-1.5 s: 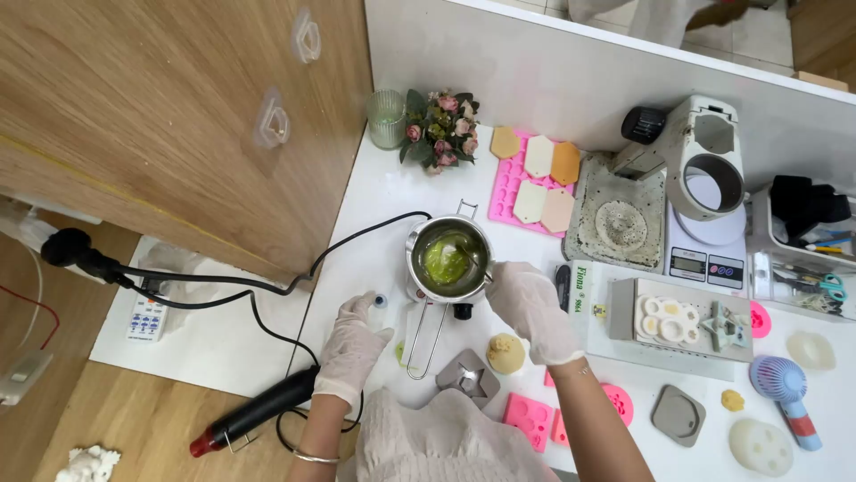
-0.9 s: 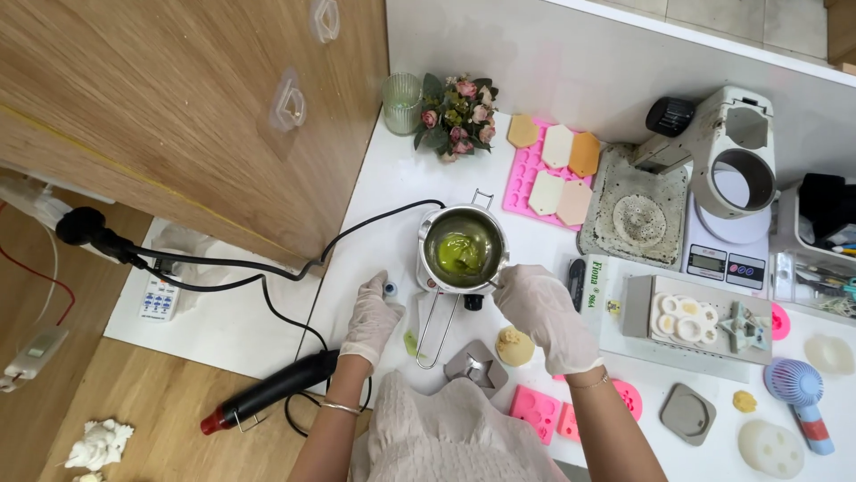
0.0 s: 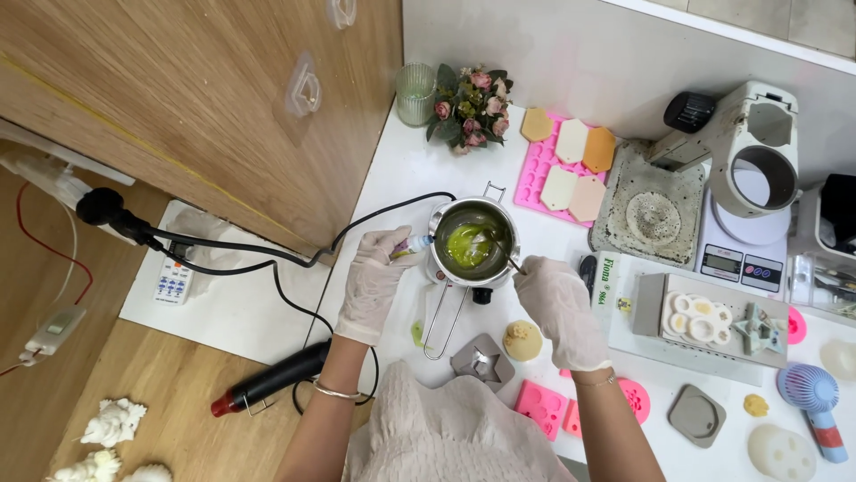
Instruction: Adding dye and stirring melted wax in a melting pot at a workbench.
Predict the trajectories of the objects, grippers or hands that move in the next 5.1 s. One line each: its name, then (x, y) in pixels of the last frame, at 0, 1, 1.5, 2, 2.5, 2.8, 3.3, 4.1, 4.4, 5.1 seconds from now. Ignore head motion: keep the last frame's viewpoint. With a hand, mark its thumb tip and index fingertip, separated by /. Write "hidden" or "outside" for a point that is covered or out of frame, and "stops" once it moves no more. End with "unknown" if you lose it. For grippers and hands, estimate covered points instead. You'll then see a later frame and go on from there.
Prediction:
small dye bottle with blue tip: (412, 245) (446, 231) (457, 232) (456, 231) (458, 230) (459, 230) (458, 232) (454, 233) (449, 231) (377, 257)
left hand: (416, 259)/(406, 233) (438, 242)/(452, 215) (448, 236)/(456, 225) (448, 235)/(454, 225) (449, 234)/(459, 221) (449, 235)/(457, 223) (445, 234)/(455, 221) (443, 237)/(452, 222) (439, 239)/(448, 222) (387, 265)/(373, 233)
right hand: (519, 271)/(523, 276) (541, 291)/(530, 299) stops

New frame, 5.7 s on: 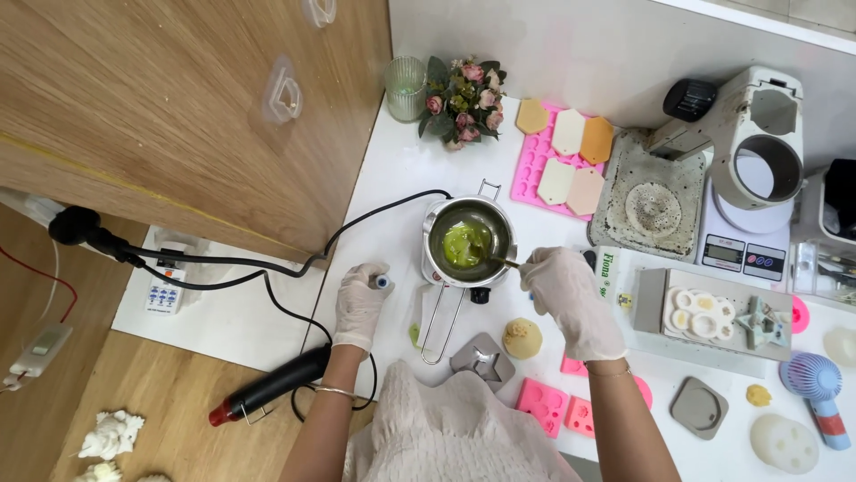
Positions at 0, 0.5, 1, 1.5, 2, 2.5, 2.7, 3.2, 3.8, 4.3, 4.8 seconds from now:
small dye bottle with blue tip: (379, 281) (376, 279) (359, 272) stops
left hand: (391, 285)/(384, 266) (389, 285)/(380, 269) (377, 277)/(361, 261) (387, 316)/(357, 295) (462, 304)/(459, 309) (458, 300)/(469, 326) stops
right hand: (524, 280)/(522, 278) (524, 275)/(526, 283) (523, 278)/(522, 285) (518, 275)/(522, 283) (508, 264)/(517, 277) (514, 276)/(512, 268) (508, 278)/(513, 284) (518, 291)/(509, 275) (500, 286)/(508, 293) (511, 273)/(518, 280) (501, 276)/(507, 286)

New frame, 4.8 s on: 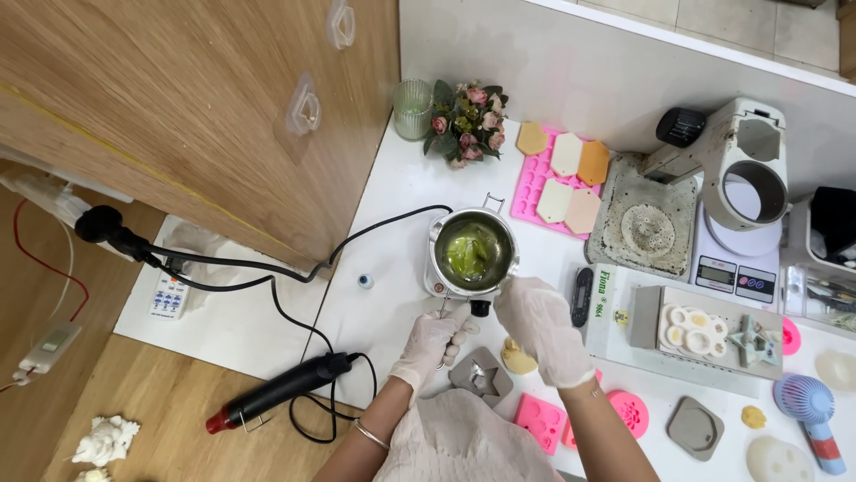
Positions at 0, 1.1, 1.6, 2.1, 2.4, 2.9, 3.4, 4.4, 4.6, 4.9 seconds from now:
long gold stirring spoon: (492, 277) (477, 270) (478, 268) (482, 273) (476, 285) (477, 282) (473, 277) (470, 280) (473, 279) (474, 269)
right hand: (506, 286)/(511, 295) (482, 314)/(486, 313) (481, 314)/(483, 306) (472, 320)/(473, 313) (488, 315)/(487, 313) (489, 314)/(487, 312) (476, 318)/(490, 310) (482, 320)/(488, 308) (474, 323)/(492, 311) (482, 315)/(487, 304)

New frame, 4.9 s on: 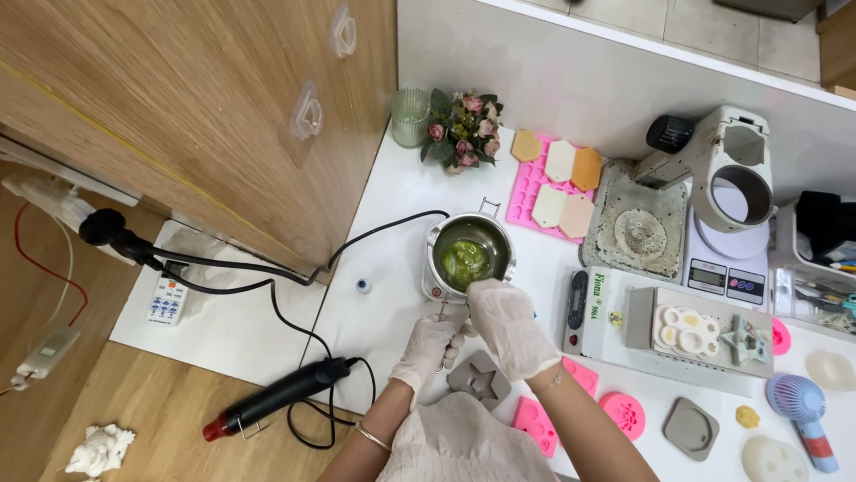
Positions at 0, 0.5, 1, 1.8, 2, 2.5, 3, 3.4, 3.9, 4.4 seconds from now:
long gold stirring spoon: (472, 274) (471, 270) (471, 271) (494, 272) (489, 268) (503, 268) (489, 244) (500, 252) (504, 248) (504, 239)
right hand: (480, 319)/(486, 309) (476, 320)/(481, 308) (474, 317)/(476, 302) (505, 282)/(509, 281) (500, 268)/(505, 251) (528, 243)/(513, 249) (501, 231)/(488, 239) (515, 227)/(508, 236) (526, 227)/(517, 231) (524, 224)/(511, 229)

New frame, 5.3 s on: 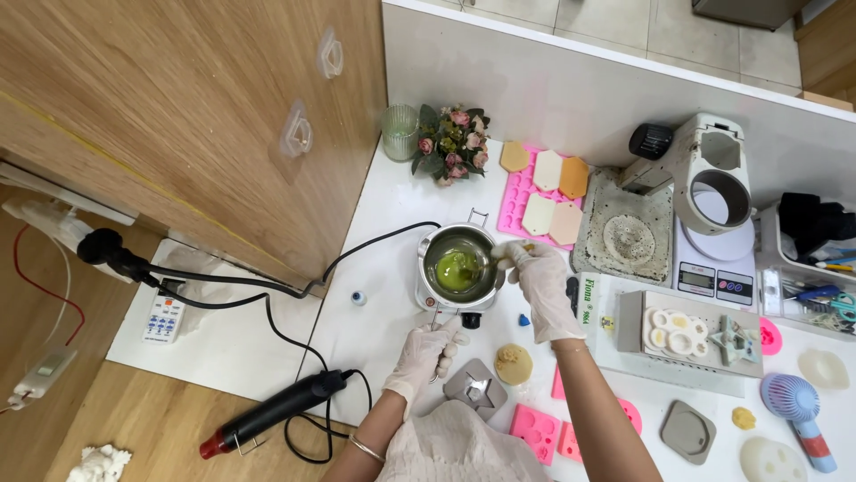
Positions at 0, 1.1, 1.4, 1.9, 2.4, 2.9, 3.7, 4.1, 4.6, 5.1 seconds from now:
long gold stirring spoon: (491, 264) (486, 247) (491, 245) (473, 255) (493, 265) (493, 248) (495, 255) (480, 255) (493, 253) (471, 249)
right hand: (507, 240)/(497, 246) (498, 235)/(486, 236) (506, 234)/(495, 233) (478, 249)/(472, 253) (504, 240)/(493, 246) (508, 236)/(500, 237) (514, 235)/(505, 239) (489, 250)/(483, 259) (506, 231)/(498, 234) (482, 245)/(473, 247)

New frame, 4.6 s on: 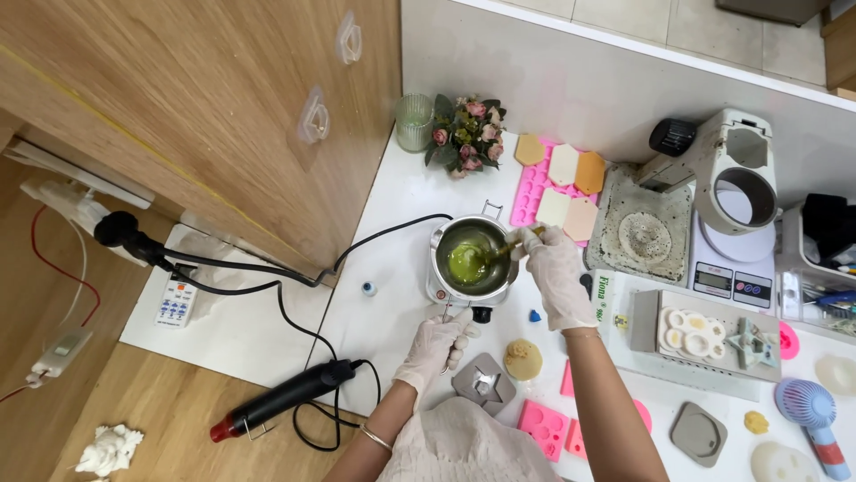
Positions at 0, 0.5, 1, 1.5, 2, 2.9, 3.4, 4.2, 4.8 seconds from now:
long gold stirring spoon: (507, 249) (486, 244) (496, 259) (508, 249) (493, 251) (488, 266) (496, 247) (508, 268) (499, 253)
right hand: (521, 226)/(513, 230) (497, 240)/(488, 242) (511, 249)/(501, 256) (524, 233)/(515, 237) (500, 244)/(494, 248) (502, 260)/(494, 264) (509, 250)/(505, 245) (523, 254)/(520, 258) (507, 242)/(507, 244)

